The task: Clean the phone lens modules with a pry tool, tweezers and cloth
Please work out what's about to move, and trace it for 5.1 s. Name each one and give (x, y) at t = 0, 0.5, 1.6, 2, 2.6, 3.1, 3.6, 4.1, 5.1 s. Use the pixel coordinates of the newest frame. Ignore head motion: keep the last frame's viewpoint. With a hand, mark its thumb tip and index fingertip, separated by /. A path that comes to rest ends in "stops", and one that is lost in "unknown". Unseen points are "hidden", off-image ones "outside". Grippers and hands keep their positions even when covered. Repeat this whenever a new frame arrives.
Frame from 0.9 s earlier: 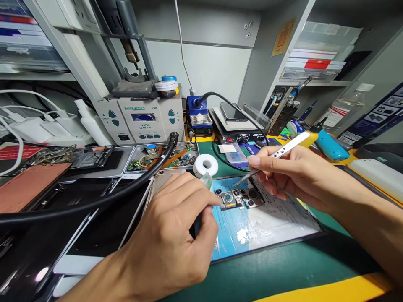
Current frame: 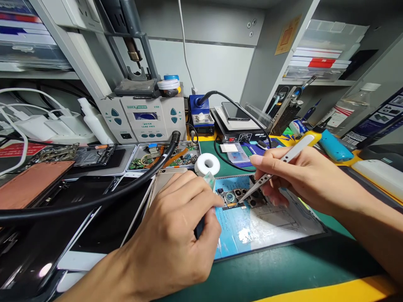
metal tweezers: (277, 168) (273, 169) (269, 173) (269, 176) (272, 176) (279, 180) (278, 170) (272, 173) (287, 155)
left hand: (211, 204)/(223, 213) (211, 204)/(224, 212) (210, 201)/(222, 209) (210, 204)/(222, 209) (211, 204)/(222, 208) (210, 205)/(222, 208) (214, 209)/(224, 195) (222, 206)/(224, 212) (105, 210)/(134, 204)
right hand: (248, 164)/(269, 183) (262, 162)/(268, 178) (249, 188)/(258, 193) (249, 198)/(252, 190) (249, 196)/(253, 194) (245, 200)/(253, 201) (253, 187)/(259, 190) (252, 184)/(257, 190) (258, 160)/(261, 160)

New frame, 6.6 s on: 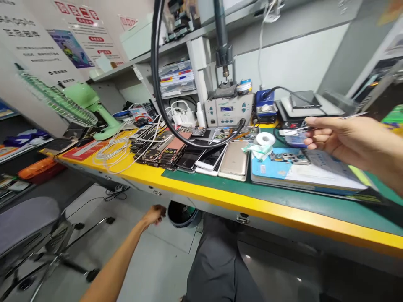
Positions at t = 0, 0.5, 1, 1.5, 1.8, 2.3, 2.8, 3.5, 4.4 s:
metal tweezers: hidden (324, 122) (338, 119) (320, 122) (313, 125) (318, 126) (318, 125) (321, 123) (307, 131)
left hand: (172, 211)/(171, 211) (228, 242)/(221, 241) (273, 154)/(268, 156) (261, 149)/(258, 150) (260, 148)/(260, 153) (266, 142)/(265, 147) (267, 142)/(260, 147) (268, 143)/(262, 150) (253, 147)/(258, 146)

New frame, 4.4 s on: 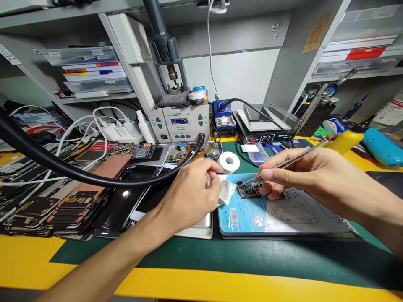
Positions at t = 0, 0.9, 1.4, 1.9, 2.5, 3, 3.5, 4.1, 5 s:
metal tweezers: (283, 164) (298, 156) (285, 162) (294, 157) (287, 160) (283, 163) (282, 165) (285, 162) (287, 161)
left hand: (218, 181)/(224, 178) (242, 194)/(243, 168) (241, 193)/(240, 184) (239, 193)/(244, 188) (238, 194)/(243, 191) (236, 194)/(242, 192) stops
right hand: (264, 178)/(263, 179) (267, 166)/(273, 172) (265, 164)/(270, 168) (273, 161)/(278, 172) (271, 161)/(271, 165) (271, 161)/(269, 163) (267, 162)/(268, 164) (276, 165)/(269, 164) (274, 168)/(273, 172)

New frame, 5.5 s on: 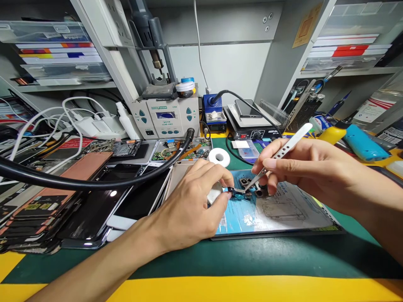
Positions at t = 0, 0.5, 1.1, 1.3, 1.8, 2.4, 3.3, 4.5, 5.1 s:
metal tweezers: (278, 157) (278, 157) (279, 156) (278, 156) (280, 156) (280, 155) (281, 154) (278, 153) (284, 146)
left hand: (223, 193)/(231, 193) (224, 193)/(231, 192) (224, 192)/(231, 191) (224, 193)/(230, 191) (223, 194)/(230, 191) (224, 193)/(230, 191) (223, 193)/(230, 191) (239, 189)/(239, 183) (223, 169)/(225, 179)
right hand: (262, 165)/(264, 172) (264, 164)/(266, 172) (264, 165)/(262, 169) (265, 164)/(266, 171) (265, 164)/(264, 168) (265, 162)/(265, 171) (266, 159)/(263, 168) (264, 157)/(262, 158) (269, 143)/(268, 146)

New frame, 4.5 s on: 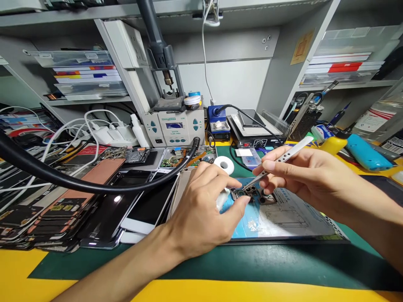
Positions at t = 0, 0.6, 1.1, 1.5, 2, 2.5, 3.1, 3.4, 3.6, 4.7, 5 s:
metal tweezers: (277, 163) (283, 156) (292, 149) (296, 149) (295, 149) (288, 150) (308, 147) (303, 150) (318, 147) (302, 181) (301, 183)
small white cleaning cloth: (222, 199) (222, 199) (222, 199) (222, 199) (222, 199) (222, 199) (222, 199) (226, 197) (229, 192) (225, 196) (226, 197)
left hand: (243, 196)/(243, 189) (227, 177)/(230, 186) (12, 294)/(17, 301) outside (88, 273)/(89, 274) outside (216, 221)/(203, 225) (228, 201)/(208, 210) (232, 191)/(216, 193) (228, 193)/(211, 194) (227, 193)/(213, 195)
right hand: (264, 166)/(263, 167) (269, 154)/(268, 156) (272, 150)/(271, 151) (269, 150)/(272, 154) (271, 153)/(272, 151) (272, 153)/(275, 151) (291, 152)/(290, 153) (282, 168)/(306, 173) (289, 168)/(310, 176) (257, 199)/(254, 193) (254, 200)/(250, 194)

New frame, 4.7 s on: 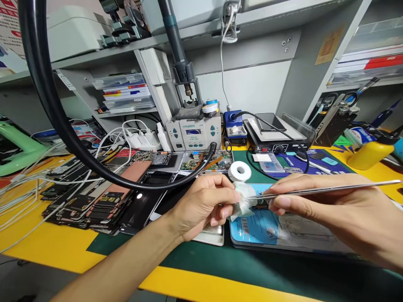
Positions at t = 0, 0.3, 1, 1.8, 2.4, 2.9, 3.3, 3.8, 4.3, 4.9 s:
metal tweezers: (324, 190) (324, 191) (326, 187) (324, 201) (324, 202) (321, 202) (322, 201) (322, 197) (320, 200) (319, 200)
left hand: (246, 196)/(229, 197) (245, 197)/(231, 198) (244, 199)/(230, 198) (256, 205)/(230, 202) (255, 204)/(229, 202) (255, 205)/(230, 202) (254, 208)/(231, 203) (254, 207)/(231, 203) (253, 208)/(232, 203) (257, 209)/(232, 203)
right hand: (275, 204)/(273, 198) (273, 205)/(268, 199) (275, 197)/(275, 195) (279, 208)/(274, 206) (283, 211)/(276, 207) (279, 211)/(274, 209) (276, 211)/(274, 208) (280, 205)/(277, 203) (273, 208)/(272, 206) (277, 207)/(274, 205)

